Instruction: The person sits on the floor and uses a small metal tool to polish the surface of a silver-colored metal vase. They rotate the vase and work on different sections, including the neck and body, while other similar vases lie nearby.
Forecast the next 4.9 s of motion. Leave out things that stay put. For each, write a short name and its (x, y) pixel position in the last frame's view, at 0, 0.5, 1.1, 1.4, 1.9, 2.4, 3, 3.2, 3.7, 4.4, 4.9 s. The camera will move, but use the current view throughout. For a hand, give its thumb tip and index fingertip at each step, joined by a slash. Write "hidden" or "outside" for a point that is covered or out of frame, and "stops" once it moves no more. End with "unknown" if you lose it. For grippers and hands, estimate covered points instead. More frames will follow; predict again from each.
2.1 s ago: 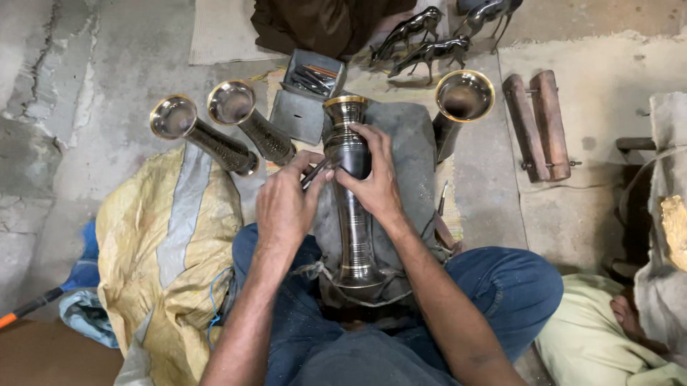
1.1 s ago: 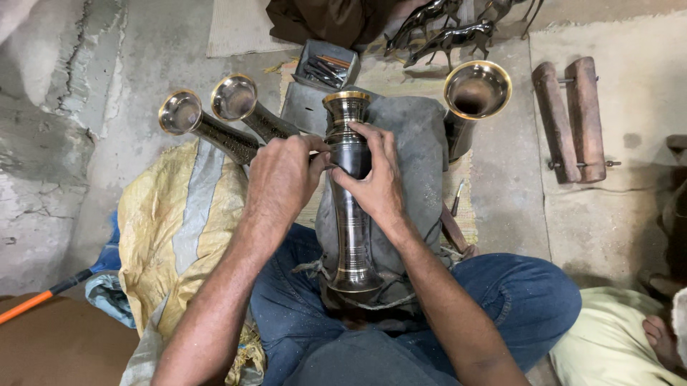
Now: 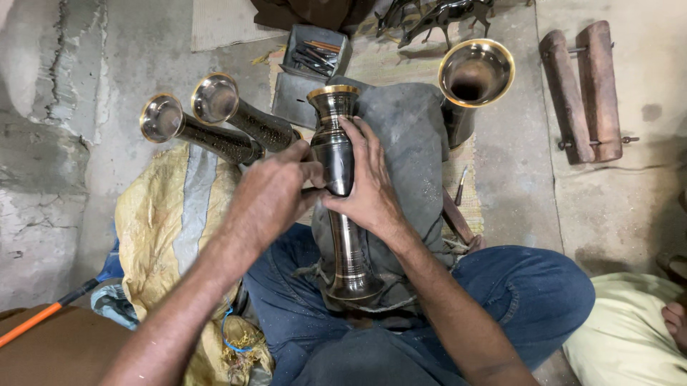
dark silver vase with gold rim: (342, 191) (347, 195) (348, 192) (350, 191) (359, 200) stops
small metal divider tool: (315, 190) (318, 177) (322, 162) (313, 173) (297, 191) (294, 181) (313, 164) (319, 165) (326, 165) (318, 164) (313, 165)
left hand: (311, 197)/(320, 179) (331, 167)/(338, 146) (330, 172)/(325, 145) (337, 169)/(327, 168) (297, 165)/(307, 173) (303, 182)/(299, 167) (327, 163)/(324, 153) (329, 170)/(323, 157) (325, 166)/(323, 154) (325, 167)/(320, 157) (324, 166)/(318, 160)
right hand: (324, 201)/(345, 118) (314, 200)/(354, 116) (329, 194)/(351, 118) (319, 193)/(352, 114) (330, 175)/(340, 112) (317, 186)/(345, 118) (329, 168)/(359, 110) (330, 170)/(362, 112) (332, 176)/(366, 119) (332, 180)/(378, 131) (333, 179)/(378, 130)

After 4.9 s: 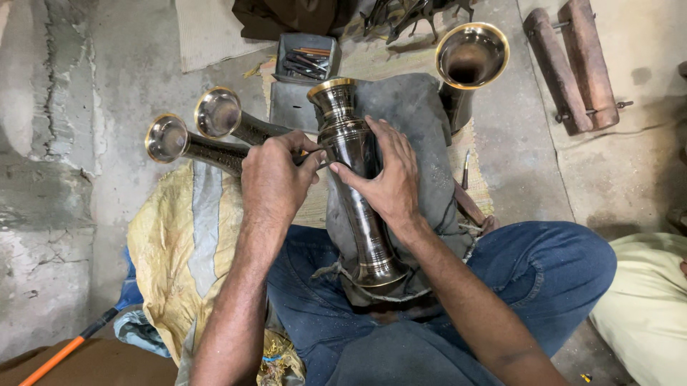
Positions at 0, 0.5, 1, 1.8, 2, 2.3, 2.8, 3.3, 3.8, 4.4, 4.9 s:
small metal divider tool: (311, 155) hidden hidden hidden hidden (321, 186) hidden hidden hidden (309, 207) (301, 187)
left hand: (322, 154)/(315, 150) (327, 164)/(334, 152) (329, 159)/(331, 147) (321, 153)/(319, 150) (335, 174)/(339, 166) (325, 191)/(326, 172) (333, 175)/(335, 167) (327, 159)/(322, 141) (337, 168)/(327, 171) (305, 180)/(318, 194) (314, 196)/(295, 166)
right hand: (332, 167)/(371, 112) (333, 167)/(370, 109) (335, 169)/(370, 111) (333, 173)/(371, 114) (340, 177)/(372, 112) (331, 198)/(370, 115) (334, 194)/(372, 110) (331, 192)/(373, 111) (335, 193)/(371, 109) (385, 288)/(387, 276) (409, 274)/(412, 257)

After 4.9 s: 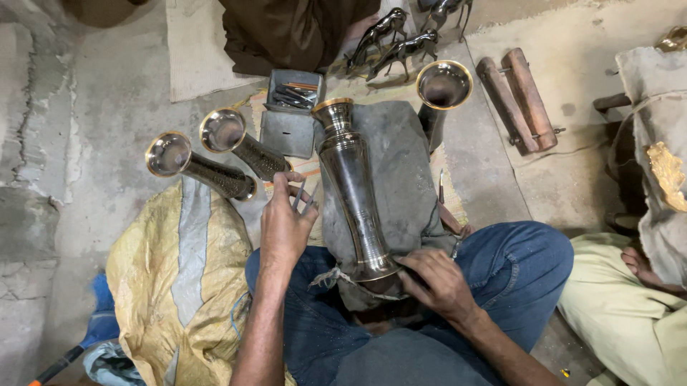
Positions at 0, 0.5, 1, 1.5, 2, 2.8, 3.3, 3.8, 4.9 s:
small metal divider tool: (302, 197) (311, 161) (308, 166) hidden hidden hidden hidden (325, 162) hidden
left hand: (314, 206)/(297, 178) (324, 163)/(316, 153) (318, 164)/(314, 160) (330, 174)/(333, 169) (337, 174)/(342, 165) (335, 173)/(336, 168) (331, 178)/(339, 166) (321, 165)/(320, 159) (327, 173)/(329, 167)
right hand: (402, 275)/(404, 258) (319, 167)/(354, 110) (323, 173)/(355, 118) (329, 174)/(355, 119) (329, 178)/(357, 123) (329, 181)/(355, 127) (328, 176)/(356, 124) (324, 177)/(354, 122) (330, 179)/(354, 126)

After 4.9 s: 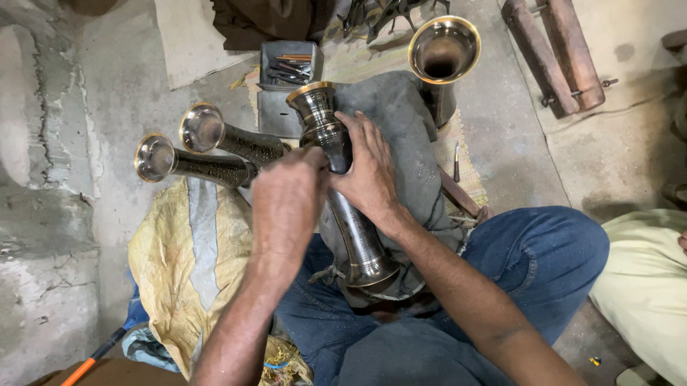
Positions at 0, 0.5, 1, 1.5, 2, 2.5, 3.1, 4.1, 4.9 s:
small metal divider tool: hidden hidden hidden (304, 152) (302, 168) (298, 179) (298, 222) (287, 161) hidden
left hand: (312, 167)/(313, 160) (312, 175)/(320, 160) (294, 183)/(310, 172) (307, 156)/(306, 150) (311, 170)/(302, 142) (309, 158)/(312, 169) (304, 218)/(296, 205) (299, 158)/(294, 151) (315, 169)/(316, 160)
right hand: (321, 170)/(341, 107) (318, 167)/(340, 108) (324, 207)/(345, 112) (320, 207)/(343, 110) (319, 203)/(342, 106) (325, 217)/(351, 125) (412, 264)/(404, 250) (312, 166)/(330, 103) (316, 170)/(333, 107)

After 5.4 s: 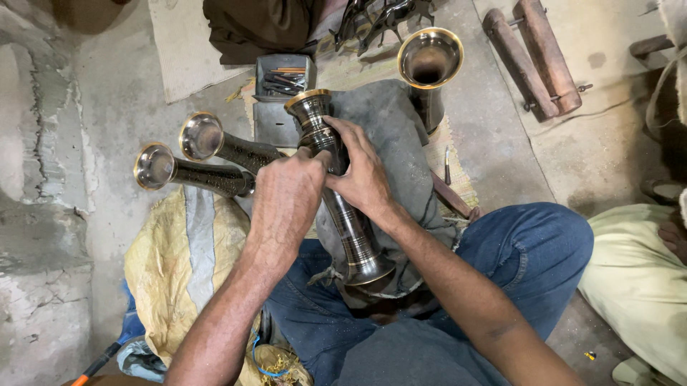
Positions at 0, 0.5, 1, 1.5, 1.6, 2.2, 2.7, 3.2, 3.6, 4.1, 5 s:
dark silver vase with gold rim: (338, 188) (338, 188) (337, 187) (336, 187) (336, 187) (336, 187) (335, 183) (324, 172) (325, 178) (339, 183) (333, 188)
small metal divider tool: hidden hidden hidden hidden (307, 190) hidden hidden hidden hidden (301, 255) (288, 241)
left hand: (312, 173)/(317, 162) (309, 176)/(318, 159) (301, 159)/(305, 146) (313, 190)/(315, 176) (301, 195)/(307, 180) (319, 164)/(321, 146) (310, 180)/(311, 156) (325, 207)/(322, 193) (306, 164)/(307, 180) (296, 234)/(308, 242) (300, 239)/(287, 222)
right hand: (313, 175)/(327, 113) (311, 174)/(327, 112) (315, 180)/(327, 111) (316, 204)/(332, 115) (315, 200)/(329, 112) (324, 203)/(338, 120) (331, 203)/(346, 122) (322, 204)/(346, 124) (325, 208)/(343, 128) (404, 274)/(401, 265) (381, 287)/(370, 274)

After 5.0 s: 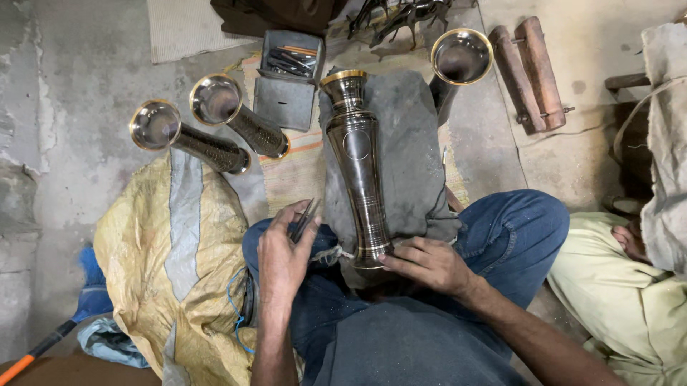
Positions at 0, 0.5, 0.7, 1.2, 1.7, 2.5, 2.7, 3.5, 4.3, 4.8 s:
small metal divider tool: (305, 220) (322, 200) (326, 189) (335, 178) hidden hidden hidden hidden (327, 187) (315, 204)
left hand: (318, 218)/(305, 201) (334, 197)/(324, 185) (339, 184)/(332, 173) (343, 174)/(337, 167) (343, 180)/(339, 172) (337, 213)/(348, 199) (317, 206)/(338, 195) (333, 183)/(338, 168) (337, 174)/(323, 187) (326, 210)/(308, 189)
right hand: (389, 272)/(382, 259) (386, 273)/(376, 257) (366, 221)/(385, 154) (343, 188)/(360, 110) (338, 191)/(359, 112) (361, 231)/(364, 126) (359, 231)/(361, 123) (358, 228)/(361, 123) (361, 226)/(371, 156) (396, 258)/(395, 247)

